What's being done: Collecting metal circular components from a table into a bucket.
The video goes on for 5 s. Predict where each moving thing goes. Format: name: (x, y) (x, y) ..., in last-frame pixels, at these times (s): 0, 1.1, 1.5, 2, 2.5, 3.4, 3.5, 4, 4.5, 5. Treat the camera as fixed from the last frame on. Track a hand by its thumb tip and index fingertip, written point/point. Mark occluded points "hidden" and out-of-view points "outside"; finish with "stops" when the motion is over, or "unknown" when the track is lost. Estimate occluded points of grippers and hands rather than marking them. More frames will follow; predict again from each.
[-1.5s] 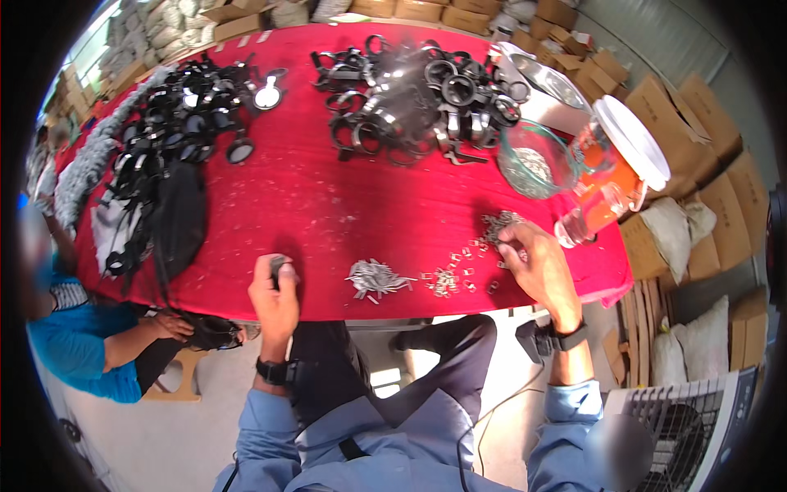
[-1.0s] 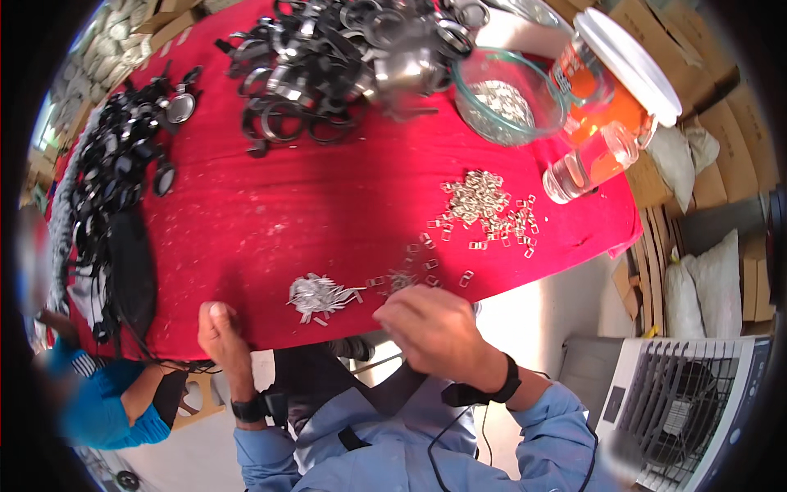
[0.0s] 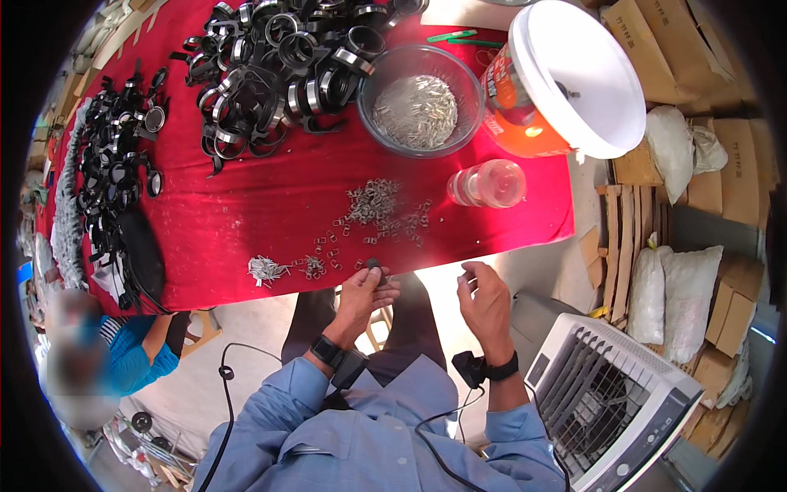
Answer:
clear glass drinking bottle: (487, 184) (487, 185) (487, 188) (488, 189) (496, 207) hidden hidden hidden hidden hidden
left hand: (376, 268)/(387, 272) (380, 258)/(387, 276) (375, 258)/(384, 279) (398, 311)/(395, 321) (399, 328)/(400, 330) (358, 321)/(359, 325) (353, 324)/(354, 327) (347, 315)/(348, 318) (345, 308)/(348, 310) (326, 247)/(331, 246)
right hand: (464, 279)/(466, 268) (463, 204)/(497, 170) (459, 208)/(493, 173) (461, 209)/(491, 165) (471, 231)/(491, 174) unknown

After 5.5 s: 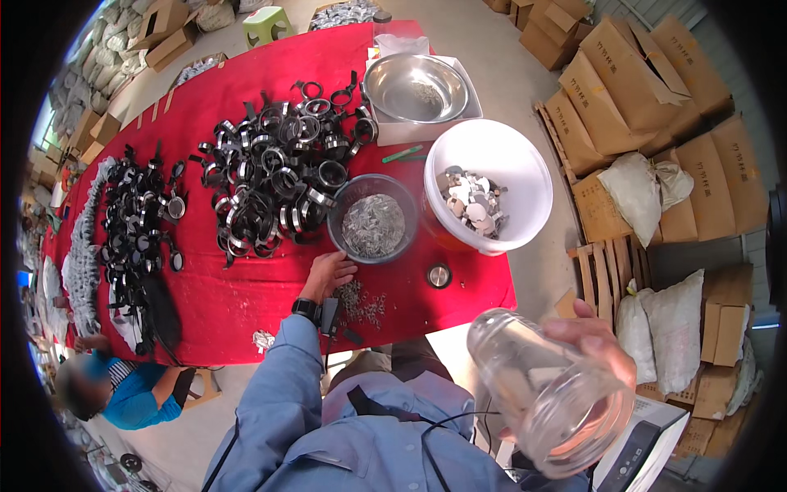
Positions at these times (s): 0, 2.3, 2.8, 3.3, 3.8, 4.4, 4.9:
clear glass drinking bottle: (547, 389) (607, 241) (525, 294) outside hidden hidden hidden
translucent green bowl of metal pins: (373, 219) (428, 89) stops
left hand: (342, 249)/(348, 255) (384, 98)/(388, 101) (362, 316)/(364, 325) (335, 370)/(333, 376) (327, 373)/(327, 377) (328, 374)/(328, 377) unknown
right hand: (484, 438)/(590, 335) (591, 269)/(648, 242) (493, 335)/(551, 221) outside unknown

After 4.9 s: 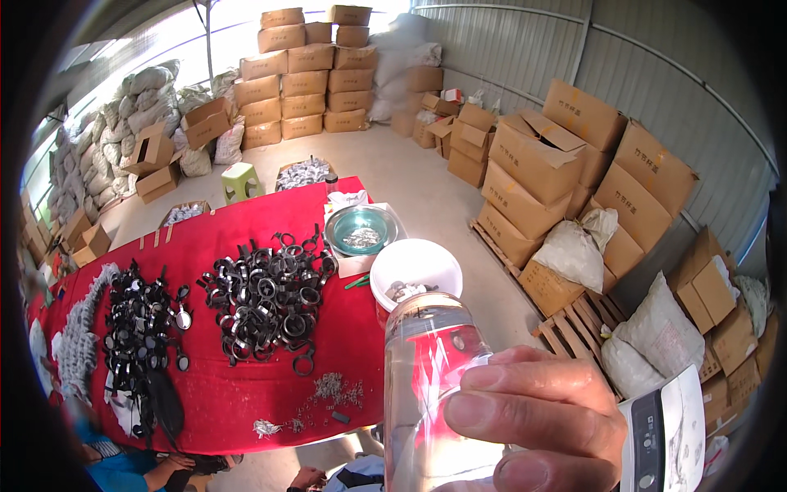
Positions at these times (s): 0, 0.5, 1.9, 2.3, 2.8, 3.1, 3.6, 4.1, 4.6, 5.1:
clear glass drinking bottle: (443, 394) (443, 388) (462, 357) (428, 403) (482, 338) (502, 298) (513, 269) (468, 264) (408, 286) (396, 289)
white and orange plastic bucket: (416, 276) (416, 276) (416, 276) (416, 276) (416, 276) (416, 276) (409, 289) (380, 306) (338, 364) (341, 423)
right hand: (429, 476)/(512, 477) (432, 469)/(486, 405) (454, 439)/(534, 437) (419, 437)/(439, 365) (463, 360)/(490, 305) (489, 311)/(512, 271) (505, 277)/(519, 251) (464, 265)/(473, 243) (403, 290)/(409, 270) (392, 295)/(395, 272)

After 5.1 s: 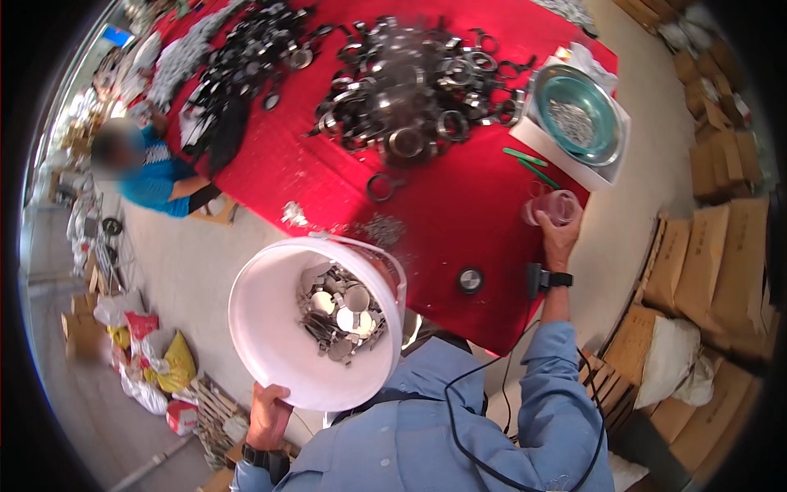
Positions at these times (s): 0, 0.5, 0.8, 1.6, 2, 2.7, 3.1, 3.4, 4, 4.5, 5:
white and orange plastic bucket: (318, 321) (273, 336) (273, 351) (276, 332) (272, 323) (265, 320) (268, 316) (265, 312) (269, 303) (276, 299) (277, 303)
handful of round metal lids: hidden hidden hidden hidden hidden hidden hidden (279, 291) (248, 257) (328, 169) (331, 174)
left hand: (285, 391)/(286, 359) (275, 387)/(276, 365) (285, 390)/(278, 368) (280, 378)/(279, 362) (277, 371)/(276, 355) (280, 369)/(275, 350) (284, 364)/(277, 344) (281, 363)/(275, 343) (281, 356)/(276, 336) (285, 355)/(282, 336) (285, 359)/(286, 343)
right hand: (540, 213)/(568, 196) (373, 309)/(365, 300) (304, 318)/(311, 291) (315, 323)/(329, 302) (308, 327)/(319, 307) (311, 311)/(315, 294) (305, 298)/(310, 282) (292, 298)/(301, 284) (271, 264)/(273, 253) (345, 178)/(343, 169) (354, 186)/(356, 171)

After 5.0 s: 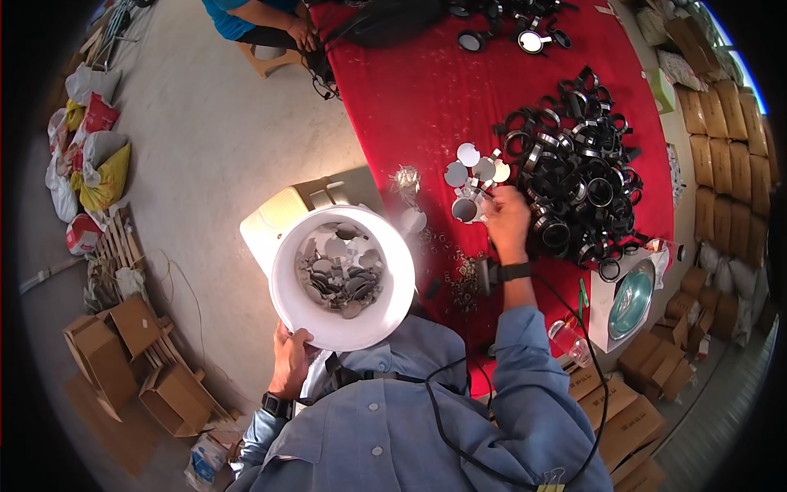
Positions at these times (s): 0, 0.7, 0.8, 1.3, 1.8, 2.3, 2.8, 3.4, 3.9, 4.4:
white and orange plastic bucket: (342, 278) (310, 290) (308, 290) (316, 281) (323, 276) (326, 271) (326, 279) (335, 285) (345, 288) (334, 286)
single round metal lid with tab: (413, 221) (414, 220) (417, 220) (482, 222) (474, 251) (474, 251) (466, 247) (532, 222) stops
black ring with handle: (504, 237) (504, 237) (504, 237) (506, 241) (508, 244) (556, 272) (548, 269) stops
pile of small metal clips: (466, 280) (466, 280) (466, 280) (466, 280) (466, 280) (466, 280) (466, 280) (467, 278) (469, 303) (467, 303)
left hand: (307, 336)/(308, 310) (289, 350)/(286, 325) (287, 350)/(284, 325) (289, 340)/(288, 313) (289, 331)/(291, 309) (288, 325)/(289, 301) (289, 331)/(290, 306) (293, 333)/(295, 308) (299, 331)/(300, 305) (298, 335)/(295, 311)
right hand: (478, 207)/(491, 197) (415, 220)/(428, 208) (420, 219)/(427, 212) (496, 213)/(499, 204) (497, 251)/(512, 226) (521, 266)/(529, 250) (488, 248)/(487, 242) (470, 278)/(475, 262) (481, 307)/(487, 292) (383, 285)/(389, 276)

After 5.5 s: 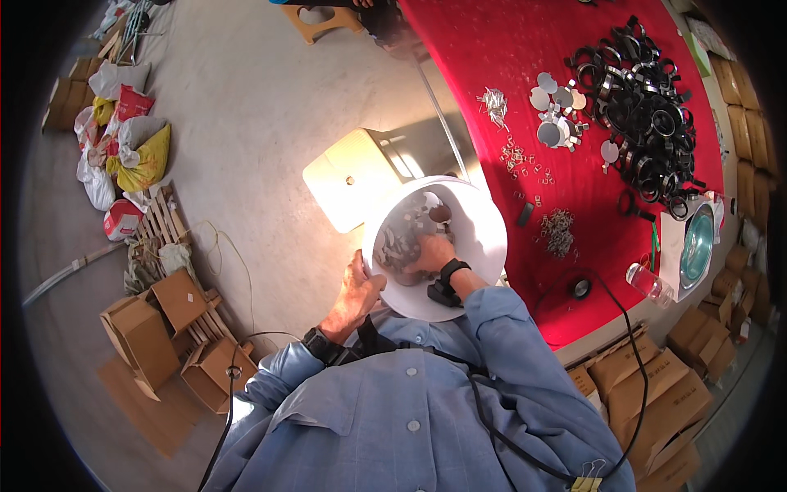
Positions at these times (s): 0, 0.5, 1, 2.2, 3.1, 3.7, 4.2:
white and orange plastic bucket: (434, 248) (431, 246) (432, 242) (443, 219) (444, 209) (453, 233) (447, 257)
handful of round metal lids: hidden hidden hidden (448, 198) (576, 168) (590, 167) (590, 167)
left hand: (380, 282)/(378, 264) (378, 282)/(375, 264) (378, 278)/(376, 259) (387, 256)/(385, 231) (390, 246)/(386, 225) (397, 268)/(394, 240) (387, 288)/(381, 253)
right hand: (407, 271)/(421, 246) (419, 281)/(419, 247) (425, 258)/(421, 238) (460, 224)/(461, 212) (592, 187)/(591, 186) (440, 218)/(437, 196) (425, 228)/(416, 206)

